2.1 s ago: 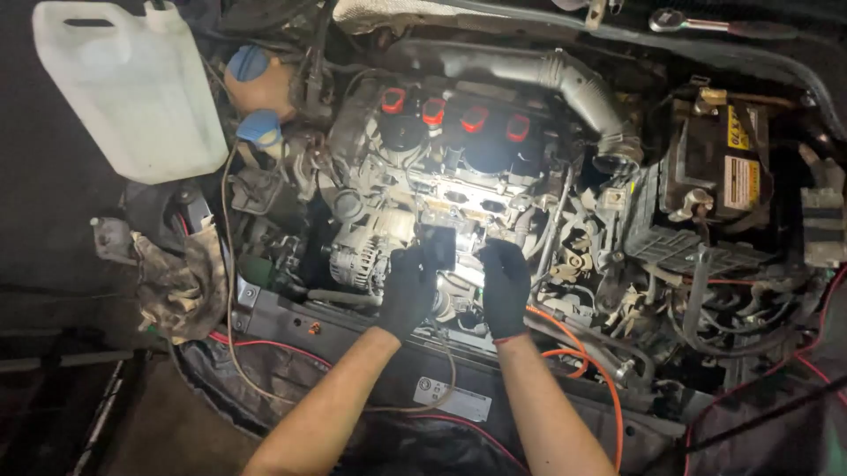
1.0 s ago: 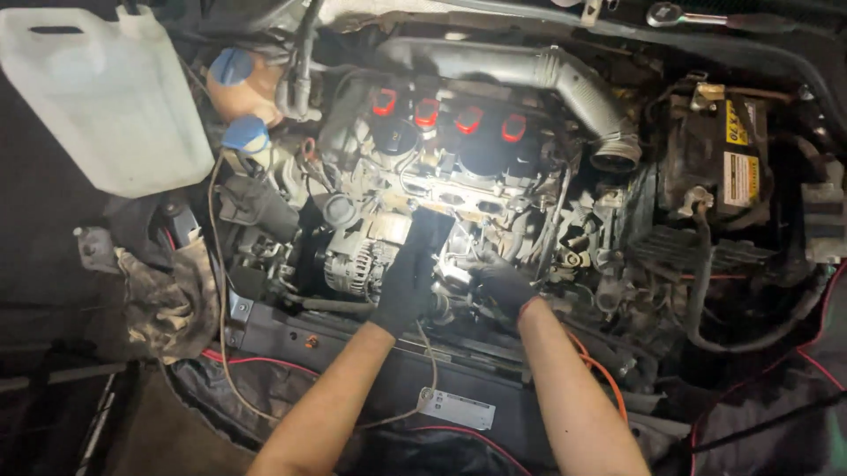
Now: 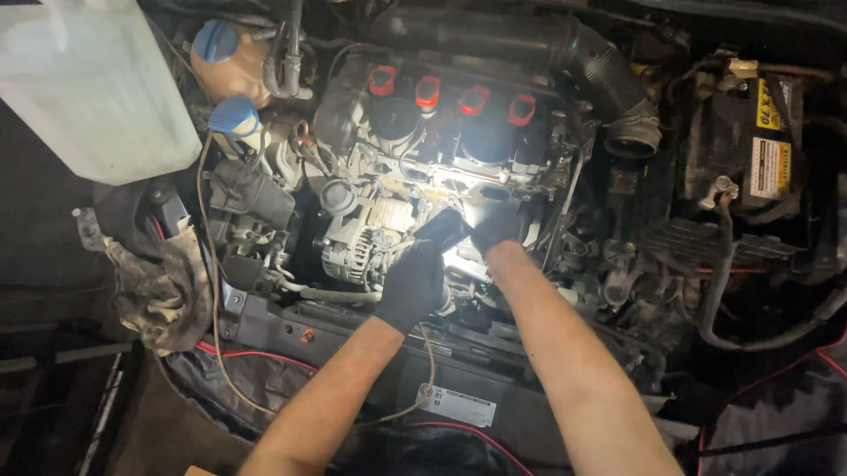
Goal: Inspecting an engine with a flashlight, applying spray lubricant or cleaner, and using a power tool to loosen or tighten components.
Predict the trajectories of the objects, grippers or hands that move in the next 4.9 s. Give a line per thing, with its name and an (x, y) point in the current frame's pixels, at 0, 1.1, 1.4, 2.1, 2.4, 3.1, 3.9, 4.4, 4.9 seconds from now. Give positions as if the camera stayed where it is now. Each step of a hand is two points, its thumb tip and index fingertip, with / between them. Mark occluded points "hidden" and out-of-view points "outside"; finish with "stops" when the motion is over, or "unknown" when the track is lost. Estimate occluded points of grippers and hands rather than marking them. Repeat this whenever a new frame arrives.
black corded work light: (443, 230) (432, 221) (435, 222) (420, 222) (423, 222) (450, 271) (479, 238) (489, 231) (486, 227)
left hand: (447, 259)/(439, 248) (446, 231)/(437, 220) (440, 247)/(430, 238) (438, 235)/(429, 226) (441, 230)/(435, 223) (456, 254)/(451, 250) (416, 259)/(403, 251) (436, 239)/(433, 244) (435, 227)/(432, 235)
right hand: (470, 222)/(487, 207) (478, 201)/(478, 211) (488, 207)/(490, 213) (475, 195)/(478, 194) (475, 210)/(480, 209) (410, 301)/(425, 287) (477, 264)/(482, 248) (491, 248)/(488, 253) (491, 248)/(491, 251)

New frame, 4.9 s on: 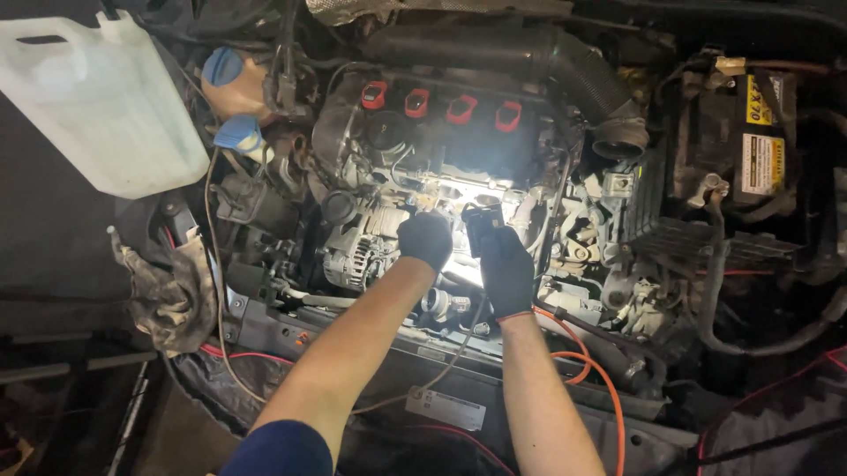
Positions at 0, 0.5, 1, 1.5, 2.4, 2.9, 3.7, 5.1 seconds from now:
black corded work light: (482, 229) (484, 226) (491, 226) (496, 234) (491, 234) (480, 235) (492, 232) (446, 236)
left hand: (436, 231)/(433, 239) (444, 224)/(445, 229) (449, 218)/(448, 225) (439, 229)/(439, 235) (455, 224)/(446, 223) (440, 235)/(434, 233) (450, 210)/(450, 214) (414, 268)/(412, 276)
right hand: (487, 249)/(487, 252) (494, 233)/(488, 245) (502, 241)/(498, 241) (506, 247)/(501, 251) (509, 248)/(495, 247) (492, 245)/(488, 243) (512, 246)/(502, 254) (458, 252)/(457, 244)

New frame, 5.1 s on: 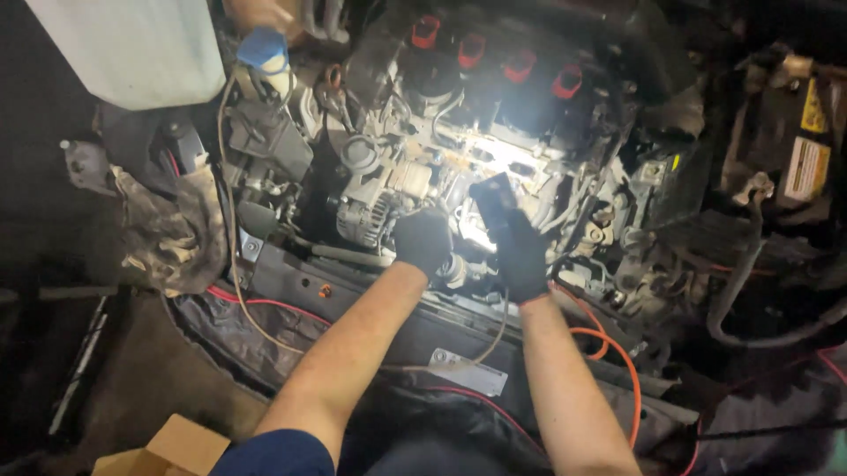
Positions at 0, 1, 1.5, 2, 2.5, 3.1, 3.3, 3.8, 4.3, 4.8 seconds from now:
black corded work light: (494, 200) (474, 226) (511, 220) (536, 224) (537, 225) (538, 221) (526, 223) (526, 215) (523, 220) (525, 223)
left hand: (436, 229)/(433, 237) (440, 223)/(435, 232) (461, 209)/(460, 210) (473, 175)/(468, 180) (467, 189)/(464, 199) (468, 175)/(464, 185) (480, 186)/(471, 194) (457, 197)/(454, 205) (478, 175)/(475, 185) (460, 196)/(459, 202)
right hand: (504, 218)/(504, 210) (467, 236)/(460, 237) (521, 242)/(515, 243) (540, 244)/(530, 241) (547, 246)/(532, 248) (544, 234)/(526, 238) (530, 248)/(522, 247) (547, 242)/(528, 239) (541, 247)/(528, 245) (539, 250)/(527, 250)

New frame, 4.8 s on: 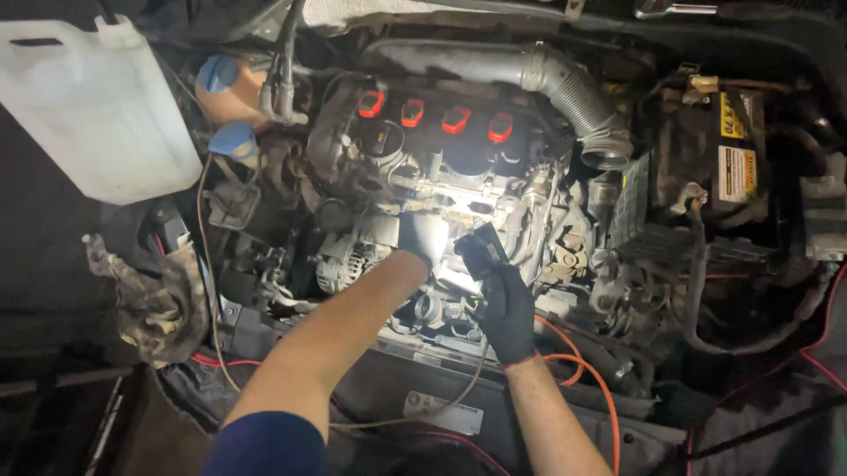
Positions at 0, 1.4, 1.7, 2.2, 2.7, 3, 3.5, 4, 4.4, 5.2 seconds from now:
left hand: (430, 234)/(430, 240) (447, 231)/(444, 234) (440, 227)/(433, 229) (441, 198)/(431, 204) (430, 216)/(427, 225) (438, 210)/(435, 217) (426, 223)/(415, 217) (422, 210)/(419, 219) (437, 223)/(434, 232) (428, 227)/(427, 227)
right hand: (499, 275)/(489, 277) (478, 260)/(468, 265) (484, 267)/(473, 267) (485, 273)/(475, 269) stops

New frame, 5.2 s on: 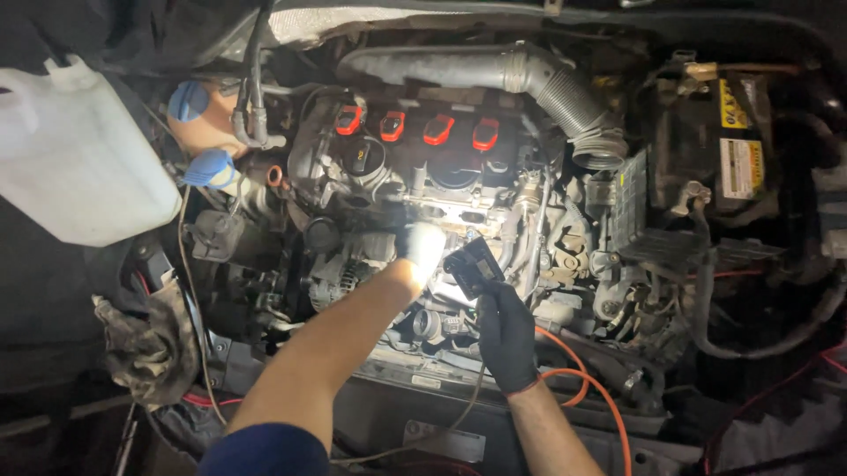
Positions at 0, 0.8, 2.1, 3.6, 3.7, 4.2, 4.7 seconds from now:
black corded work light: (472, 268) (470, 270) (453, 275) (449, 268) (452, 269) (458, 270) (458, 265)
left hand: (427, 240)/(427, 240) (413, 227)/(415, 237) (412, 248)/(408, 255) (426, 241)/(427, 247) (429, 241)/(430, 250) (432, 239)/(431, 235) (449, 234)/(452, 230)
right hand: (492, 296)/(479, 291) (484, 294)/(473, 290) (450, 278)/(443, 283) (465, 287)/(462, 288) (469, 284)/(465, 287) (469, 288)/(464, 291) (477, 285)/(475, 284)

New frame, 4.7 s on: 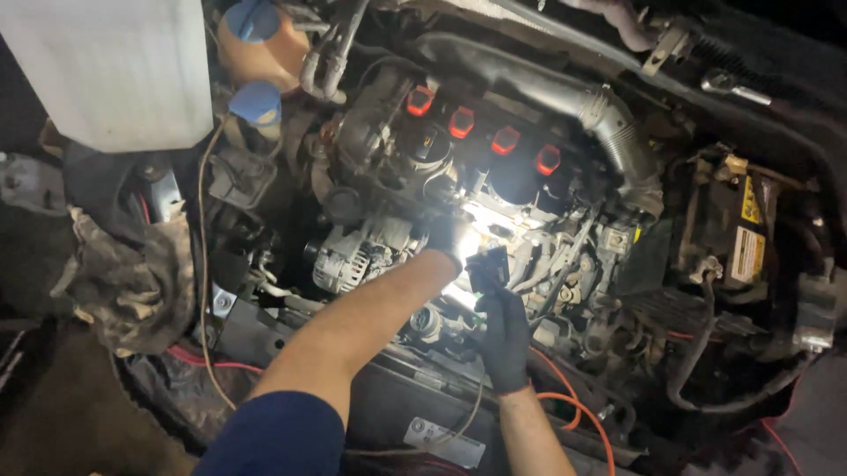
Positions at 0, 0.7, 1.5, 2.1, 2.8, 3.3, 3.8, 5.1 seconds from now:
black corded work light: (487, 271) (476, 271) (483, 270) (489, 267) (495, 272) (494, 272) (498, 278) (451, 266)
left hand: (460, 235)/(461, 232) (443, 232)/(438, 246) (454, 247)/(454, 254) (465, 248)/(462, 251) (452, 234)/(450, 239) (456, 243)/(455, 241) (466, 252)/(464, 241) (433, 228)/(431, 247)
right hand: (503, 295)/(499, 294) (477, 284)/(469, 281) (490, 293)/(482, 298) (500, 294)/(489, 298) (498, 307)/(492, 312) (503, 297)/(495, 296) (504, 306)/(497, 303) (462, 293)/(458, 289)

